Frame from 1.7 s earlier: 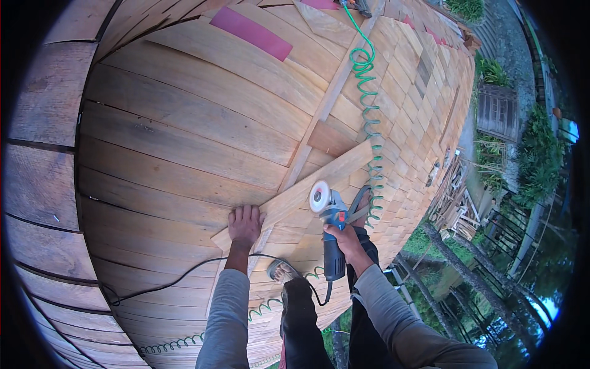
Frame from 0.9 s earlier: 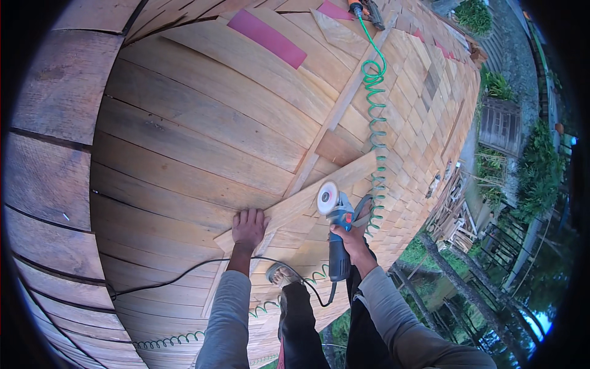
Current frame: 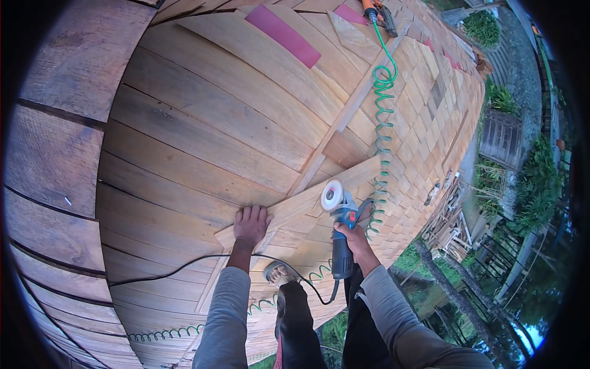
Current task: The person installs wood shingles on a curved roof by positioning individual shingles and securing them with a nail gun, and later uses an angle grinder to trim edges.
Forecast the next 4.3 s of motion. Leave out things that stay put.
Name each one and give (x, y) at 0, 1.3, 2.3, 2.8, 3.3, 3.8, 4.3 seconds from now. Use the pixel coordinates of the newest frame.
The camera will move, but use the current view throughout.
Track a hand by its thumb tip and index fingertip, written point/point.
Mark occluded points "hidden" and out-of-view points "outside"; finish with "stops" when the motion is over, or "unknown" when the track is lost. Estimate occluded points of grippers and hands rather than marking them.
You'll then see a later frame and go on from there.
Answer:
blue angle grinder: (342, 226) (391, 244) (414, 249) (394, 217) (244, 211) (128, 227) (98, 233)
pointed wood shingle: (277, 215) (272, 214) (275, 124) (292, 153) stops
left hand: (271, 217)/(262, 208) (266, 215)/(257, 208) (291, 170)/(283, 166) (388, 269)/(374, 263) (248, 264)/(245, 258) (128, 251)/(130, 245) (95, 234)/(100, 231)
right hand: (336, 223)/(335, 225) (401, 243)/(381, 237) (409, 258)/(396, 250) (393, 225)/(378, 217) (322, 240)/(301, 226) (320, 303)/(309, 285) (319, 298)/(310, 280)

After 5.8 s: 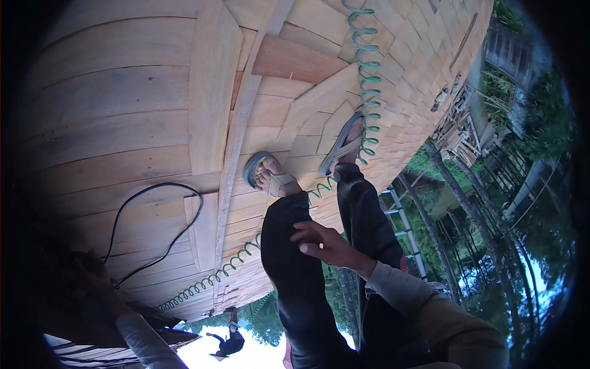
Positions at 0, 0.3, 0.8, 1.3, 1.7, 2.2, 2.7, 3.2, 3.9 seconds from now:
blue angle grinder: (69, 263) (91, 246) stops
pointed wood shingle: (212, 88) (212, 88) (212, 88) (212, 88) (212, 88) (230, 66) (171, 119) outside hidden
wood shingle offcuts: (318, 100) (318, 100) (318, 100) (318, 100) (318, 100) (336, 92) (349, 141) outside outside
left hand: (87, 246)/(90, 239) (121, 244)/(108, 250) (175, 188)/(143, 203) (266, 151)/(242, 130) (303, 120)/(290, 93) (232, 123)/(197, 103) (180, 173)/(182, 175) (241, 15)/(245, 17) outside
right hand: (307, 246)/(302, 224) (344, 168)/(342, 164) (333, 116)/(342, 127) (335, 118)/(344, 130) (342, 110)/(333, 123) (317, 87)/(335, 101) (334, 169)/(346, 140) (313, 83)/(352, 15) unknown

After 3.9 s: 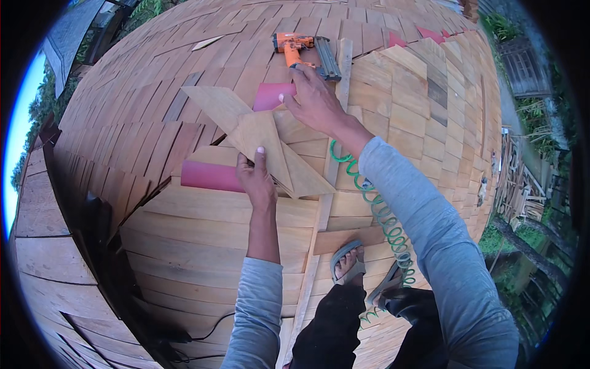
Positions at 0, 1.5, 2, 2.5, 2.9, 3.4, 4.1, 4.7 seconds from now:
pointed wood shingle: (226, 113) (240, 99) stops
orange nail gun: (302, 51) (398, 155) (373, 167) (377, 180) (366, 171) (353, 169) (365, 176) (360, 193)
long tapered wood shingle: (221, 207) (243, 235) (231, 239) (225, 225) (227, 234) (216, 250) (234, 239) (227, 243)
left hand: (263, 147)/(259, 141) (268, 201)/(247, 182) (269, 192)/(246, 177) (242, 183)/(218, 176) (252, 193)/(232, 180) (277, 230)/(255, 209) (288, 245)/(273, 214) (292, 245)/(274, 216)
right hand: (287, 97)/(298, 75) (396, 189)/(392, 168) (377, 205)/(372, 188) (381, 211)/(381, 202) (372, 205)/(368, 194) (363, 201)/(356, 186) (369, 212)/(370, 204) (370, 229)/(369, 219)

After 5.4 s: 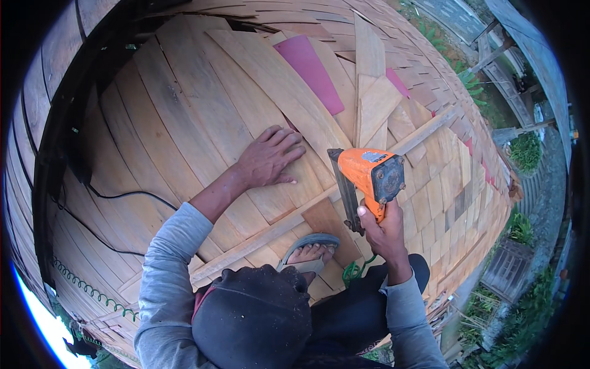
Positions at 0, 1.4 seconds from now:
orange nail gun: (369, 183) (322, 127)
left hand: (297, 181)/(304, 148) (297, 190)/(298, 183)
right hand: (362, 206)/(369, 192) (333, 153)/(334, 131)

